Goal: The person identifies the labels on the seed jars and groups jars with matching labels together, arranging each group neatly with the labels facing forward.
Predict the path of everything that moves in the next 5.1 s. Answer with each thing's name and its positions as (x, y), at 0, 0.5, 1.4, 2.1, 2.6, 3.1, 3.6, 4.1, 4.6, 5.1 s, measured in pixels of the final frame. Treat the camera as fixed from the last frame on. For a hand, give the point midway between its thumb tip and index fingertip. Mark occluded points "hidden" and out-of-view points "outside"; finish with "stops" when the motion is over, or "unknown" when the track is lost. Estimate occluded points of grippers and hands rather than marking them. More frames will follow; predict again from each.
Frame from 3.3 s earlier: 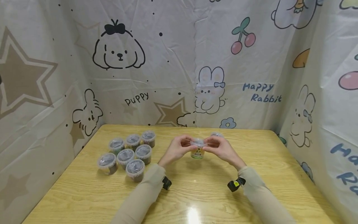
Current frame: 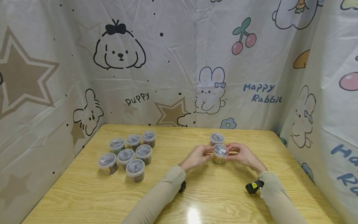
seed jar with purple label: (135, 170) (135, 170) (135, 170) (135, 170) (135, 170) (135, 170) (137, 170) (136, 170) (141, 168) (155, 160)
left hand: (212, 151) (210, 151) (192, 143) (174, 146) (159, 150) (143, 157) (138, 165) (140, 165) (144, 162) (157, 154)
right hand: (224, 155) (224, 153) (209, 144) (190, 149) (176, 156) (164, 163) (147, 165) (143, 169) (148, 168) (161, 159)

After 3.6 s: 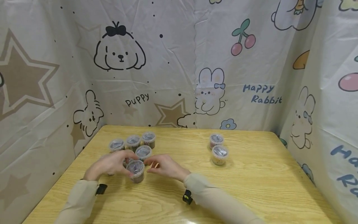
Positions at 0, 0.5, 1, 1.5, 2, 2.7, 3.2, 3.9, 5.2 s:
seed jar with purple label: (136, 171) (135, 170) (140, 168) (154, 161) (167, 153) (176, 149) (181, 143) (182, 145) (185, 144)
left hand: (138, 166) (139, 166) (143, 163) (156, 154) (168, 149) (177, 143) (178, 143) stops
right hand: (146, 166) (142, 169) (147, 168) (161, 160) (173, 153) (183, 150) (189, 145) (188, 146) (187, 137)

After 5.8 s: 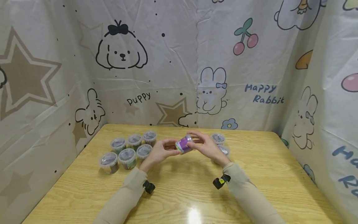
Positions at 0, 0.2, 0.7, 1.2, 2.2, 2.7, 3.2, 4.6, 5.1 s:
seed jar with purple label: (185, 144) (185, 144) (185, 144) (185, 144) (186, 144) (185, 143) (184, 143) (194, 155) (202, 158)
left hand: (180, 145) (180, 145) (180, 146) (180, 145) (181, 146) (181, 146) (180, 146) (192, 150) (197, 156)
right hand: (187, 137) (187, 137) (186, 138) (187, 137) (187, 138) (187, 137) (187, 139) (198, 154) (205, 157)

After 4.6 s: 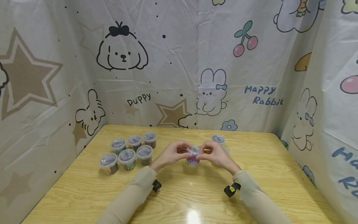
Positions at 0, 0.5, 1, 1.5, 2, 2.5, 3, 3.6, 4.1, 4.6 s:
seed jar with purple label: (194, 156) (202, 159) (210, 164) (217, 169) (224, 172) (226, 172) (222, 171) (209, 155) (204, 146) (202, 141)
left hand: (192, 151) (197, 157) (205, 162) (212, 168) (219, 170) (221, 171) (217, 170) (204, 154) (203, 144) (200, 142)
right hand: (198, 155) (205, 158) (214, 163) (221, 169) (230, 172) (232, 174) (227, 170) (213, 153) (207, 144) (205, 142)

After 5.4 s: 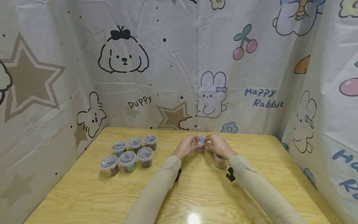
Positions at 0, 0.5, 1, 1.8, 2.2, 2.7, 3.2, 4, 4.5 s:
left hand: (198, 144) (198, 144) (199, 144) (187, 138) (174, 142) (164, 145) (153, 148) (146, 154) (147, 156)
right hand: (203, 142) (204, 142) (206, 140) (194, 142) (181, 151) (174, 155) (167, 155) (155, 154) (151, 155)

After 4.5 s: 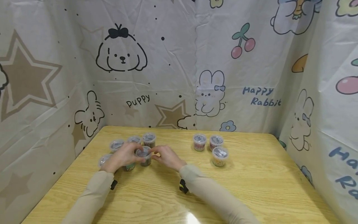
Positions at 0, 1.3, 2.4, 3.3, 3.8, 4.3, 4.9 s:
seed jar with teal label: (144, 156) (160, 151) (173, 145) (175, 145) (178, 146) stops
left hand: (146, 155) (157, 153) (171, 143) (172, 148) (175, 149) (174, 145) (176, 148)
right hand: (150, 154) (163, 153) (179, 147) (181, 145) (182, 144) (183, 139) (182, 140)

